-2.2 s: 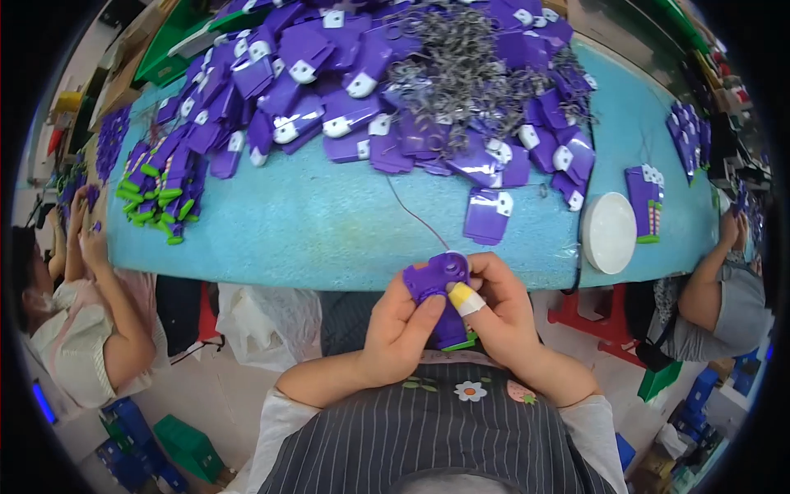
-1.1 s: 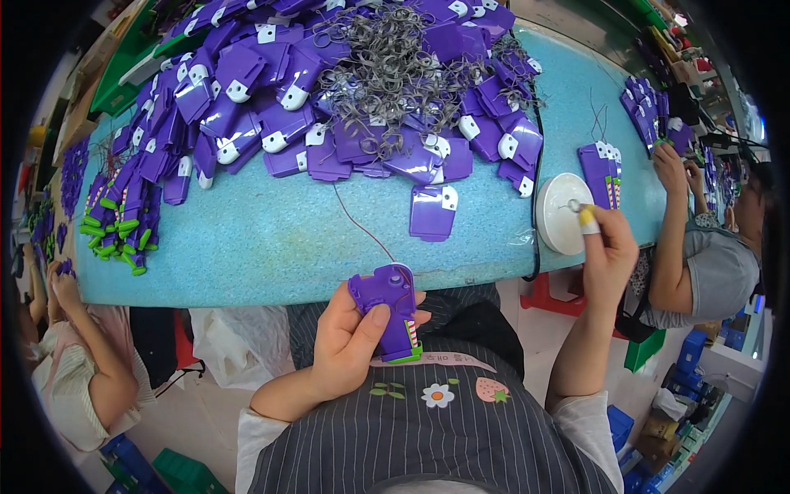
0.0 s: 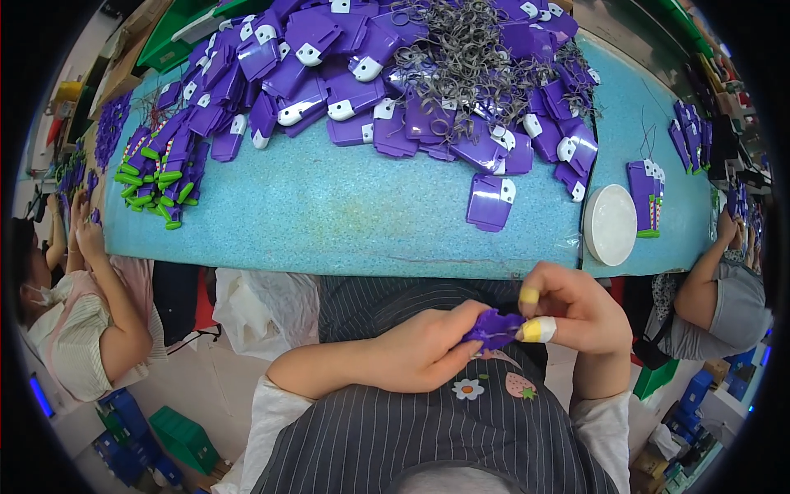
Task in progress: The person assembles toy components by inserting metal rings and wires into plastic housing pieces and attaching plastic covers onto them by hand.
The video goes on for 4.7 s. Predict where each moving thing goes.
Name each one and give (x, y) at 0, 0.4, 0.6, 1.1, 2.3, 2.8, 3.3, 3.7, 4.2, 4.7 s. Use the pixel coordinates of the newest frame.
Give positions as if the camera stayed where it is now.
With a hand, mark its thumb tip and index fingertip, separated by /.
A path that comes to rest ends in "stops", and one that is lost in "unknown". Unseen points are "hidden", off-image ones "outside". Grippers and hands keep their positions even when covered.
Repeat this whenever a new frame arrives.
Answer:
purple housing with green tip and wire: (492, 331) (452, 338) (444, 332) (448, 355) (468, 333) (463, 304) (474, 310) (551, 314) (637, 200) (645, 204)
metal ring spring: (504, 335) (464, 310) (459, 291) hidden hidden hidden hidden hidden hidden hidden
purple cover with white corner: (490, 201) (489, 202) (502, 218) (462, 311) (471, 314) (439, 275) (480, 301) (577, 292) (641, 175) (643, 179)
purple cover with white corner: hidden hidden hidden hidden hidden hidden hidden hidden (485, 154) (473, 250)
left hand: (476, 346)/(494, 320) (443, 342)/(463, 304) (443, 337)/(455, 294) (454, 349)/(469, 300) (471, 328)/(478, 308) (441, 292)/(445, 273) (472, 312)/(474, 286) (470, 278)/(481, 227) (471, 173)/(483, 149) (460, 286)/(471, 238)
right hand: (528, 327)/(533, 296) (492, 223)/(513, 185) (500, 230)/(525, 198) (479, 317)/(477, 283) (481, 329)/(499, 307) (469, 328)/(472, 317) (477, 310)/(474, 290) (568, 310)/(576, 276) (646, 187)/(656, 182) (470, 284)/(492, 211)

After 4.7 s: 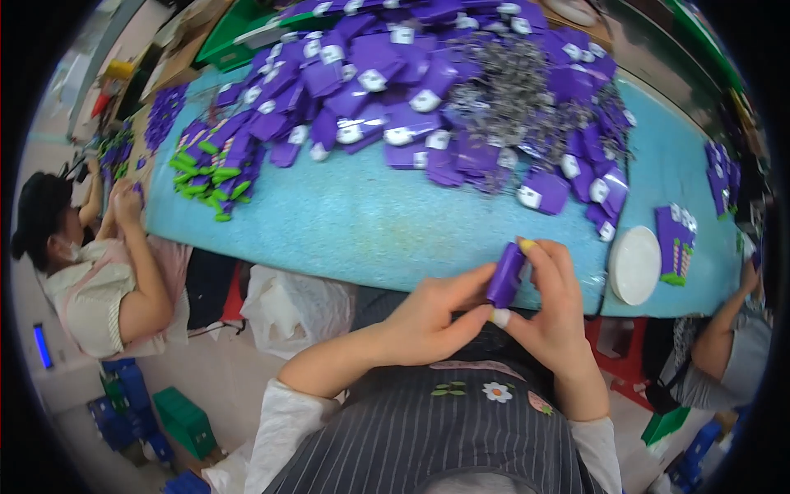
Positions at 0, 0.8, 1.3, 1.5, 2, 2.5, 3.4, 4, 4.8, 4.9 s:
purple cover with white corner: (505, 278) (532, 247) stops
small purple plate: (499, 282) (186, 128) (215, 144) (248, 138) (278, 208) (442, 270) (475, 295) (476, 301) (455, 282) (469, 287)
pile of purple housings with green tips: (216, 164) (216, 164) (247, 189) (288, 195) (298, 185) stops
purple housing with green tip and wire: hidden hidden hidden hidden (567, 256) (440, 296) (472, 312) (471, 318) (454, 305) (466, 294)
left hand: (490, 309)/(505, 266) (176, 131)/(187, 134) (208, 147)/(221, 153) (239, 141)/(245, 143) (273, 220)/(297, 197) (435, 279)/(457, 267) (469, 312)/(481, 287) (467, 320)/(478, 294) (455, 302)/(463, 278) (461, 308)/(464, 276)
right hand: (499, 309)/(526, 243) (290, 230)/(272, 170) (276, 220)/(261, 190) (324, 232)/(320, 201) (597, 305)/(592, 252) (559, 278)/(538, 254) (506, 297)/(520, 290) (502, 301)/(516, 295) (508, 285)/(518, 239) (485, 308)/(491, 269)

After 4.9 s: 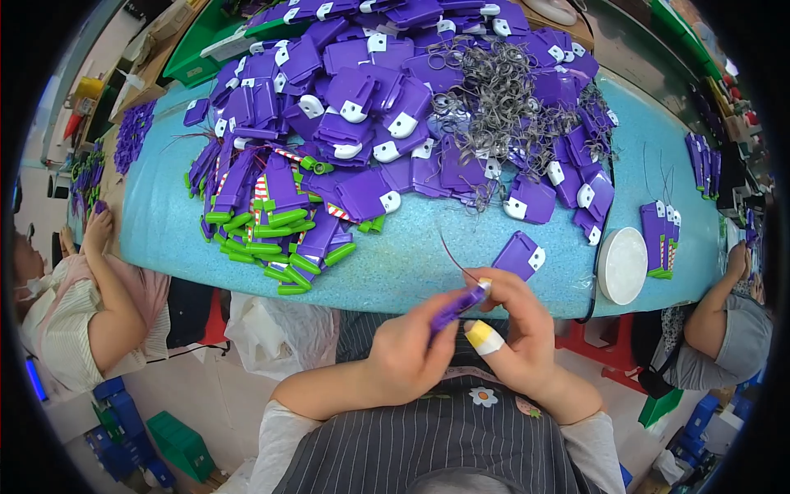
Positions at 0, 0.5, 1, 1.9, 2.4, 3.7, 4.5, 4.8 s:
purple cover with white corner: (518, 257) (518, 257) (518, 257) (518, 257) (518, 257) (518, 257) (485, 358) (482, 356)
small purple plate: (457, 305) (454, 303) (393, 302) (467, 323) (510, 314) (463, 312) hidden hidden
purple housing with green tip and wire: (454, 312) (459, 326) (405, 321) (477, 344) (504, 338) (469, 336) (469, 398) (470, 394)
metal ring spring: hidden hidden hidden (628, 257) (543, 314) (480, 299) hidden hidden
left hand: (450, 327)/(451, 294) (455, 331)/(459, 295) (400, 328)/(405, 290) (462, 345)/(479, 314) (497, 342)/(513, 305) (468, 340)/(470, 300) (475, 386)/(489, 344) (479, 380)/(489, 347)
right hand: (475, 325)/(478, 285) (466, 327)/(472, 301) (510, 124)/(509, 113) (639, 270)/(643, 266) (552, 323)/(556, 315) (481, 324)/(484, 303) (502, 360)/(501, 331) (494, 354)/(499, 323)

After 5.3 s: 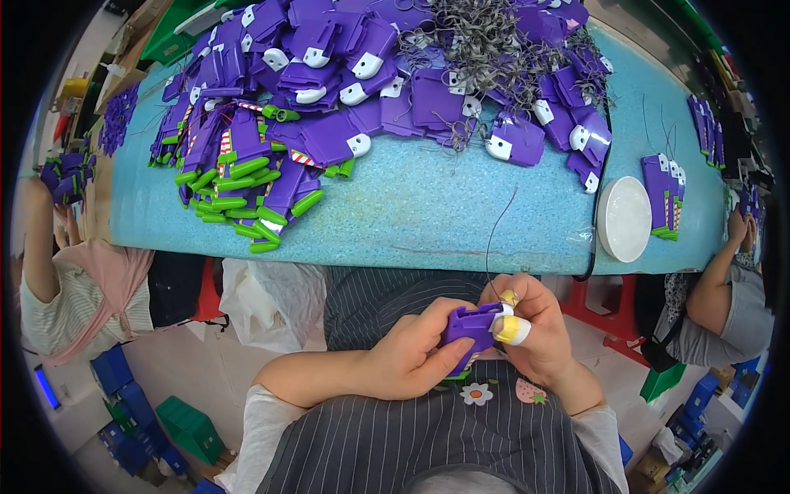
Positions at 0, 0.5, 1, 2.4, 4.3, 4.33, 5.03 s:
purple cover with white corner: (476, 324) (435, 263) (447, 273) (652, 171) stops
purple housing with green tip and wire: (467, 353) (468, 298) (470, 300) (656, 196) stops
purple cover with white corner: hidden hidden hidden (458, 259) (511, 197) stops
small purple plate: hidden hidden hidden (448, 261) (439, 271) (430, 262) (445, 285)
left hand: (467, 344)/(474, 311) (441, 285)/(447, 259) (453, 291)/(451, 270) (435, 289)/(451, 232) (438, 282)/(454, 267) (426, 271)/(442, 253) (444, 301)/(446, 268)
right hand: (496, 326)/(504, 308) (481, 324)/(490, 294) (471, 309)/(473, 296) (452, 291)/(470, 219) (482, 233)/(470, 202) (484, 246)/(476, 215) (474, 262)/(481, 233)

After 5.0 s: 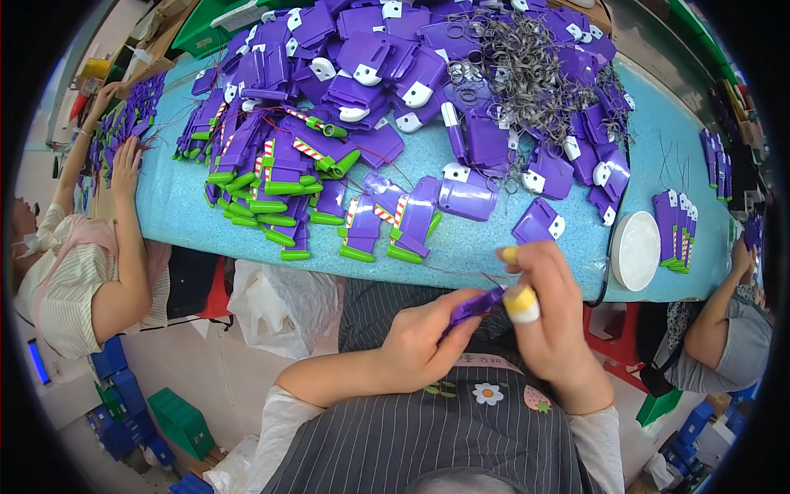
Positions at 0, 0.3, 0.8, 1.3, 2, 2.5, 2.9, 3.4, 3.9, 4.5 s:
purple housing with green tip and wire: (472, 311) (466, 334) (460, 305) (440, 306) (459, 309) (481, 293) (482, 304) (490, 322) (511, 322) (512, 364)
metal ring spring: hidden hidden hidden hidden (633, 240) (601, 222) (670, 285) (658, 280) (543, 298) (527, 367)
small purple plate: (475, 305) (474, 314) (459, 288) (433, 284) (454, 280) (478, 265) (474, 276) (491, 300) (517, 298) (511, 360)
left hand: (471, 320)/(477, 289) (467, 330)/(488, 306) (460, 311)/(462, 280) (433, 308)/(444, 269) (456, 303)/(472, 273) (476, 284)/(490, 253) (474, 301)/(486, 265) (483, 326)/(502, 292) (507, 326)/(524, 292) (497, 371)/(517, 352)
right hand: (505, 286)/(514, 259) (561, 192)/(566, 171) (480, 307)/(477, 271) (468, 287)/(467, 258) (638, 254)/(632, 236) (607, 232)/(595, 212) (679, 301)/(679, 290) (664, 290)/(666, 288) (554, 311)/(556, 301) (547, 362)/(543, 343)

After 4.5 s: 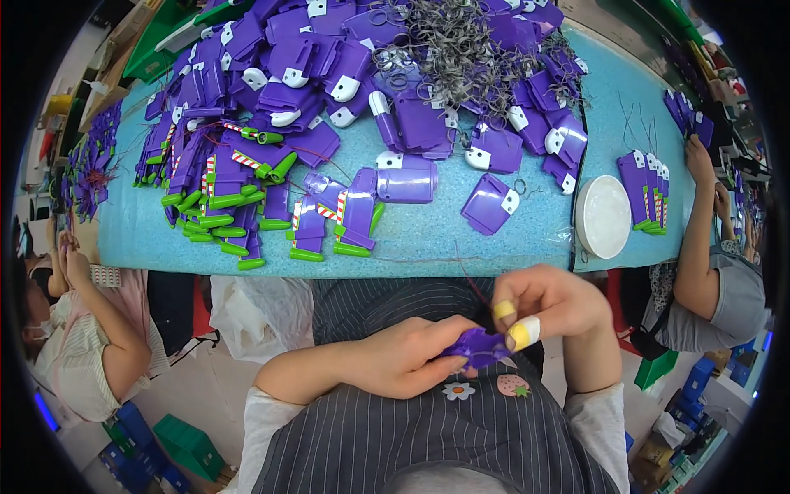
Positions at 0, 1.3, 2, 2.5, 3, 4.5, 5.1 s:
purple cover with white corner: (490, 204) (456, 309) (451, 310) (431, 281) (441, 285) (633, 163) (633, 163)
purple housing with green tip and wire: (478, 348) (445, 356) (454, 324) (452, 306) (465, 300) (640, 190) (640, 190)
purple cover with white corner: (406, 178) (406, 178) (406, 178) (406, 178) (406, 178) (473, 321) (424, 283)
left hand: (463, 358)/(482, 336) (448, 335)/(456, 305) (449, 323)/(453, 300) (431, 298)/(435, 279) (446, 306)/(439, 277) (434, 324)/(454, 304) (414, 325)/(421, 254)
right hand: (512, 343)/(507, 324) (467, 312)/(479, 258) (461, 324)/(479, 303) (455, 324)/(459, 314) (465, 312)/(464, 296) (552, 244)/(562, 231) (421, 326)/(433, 244)

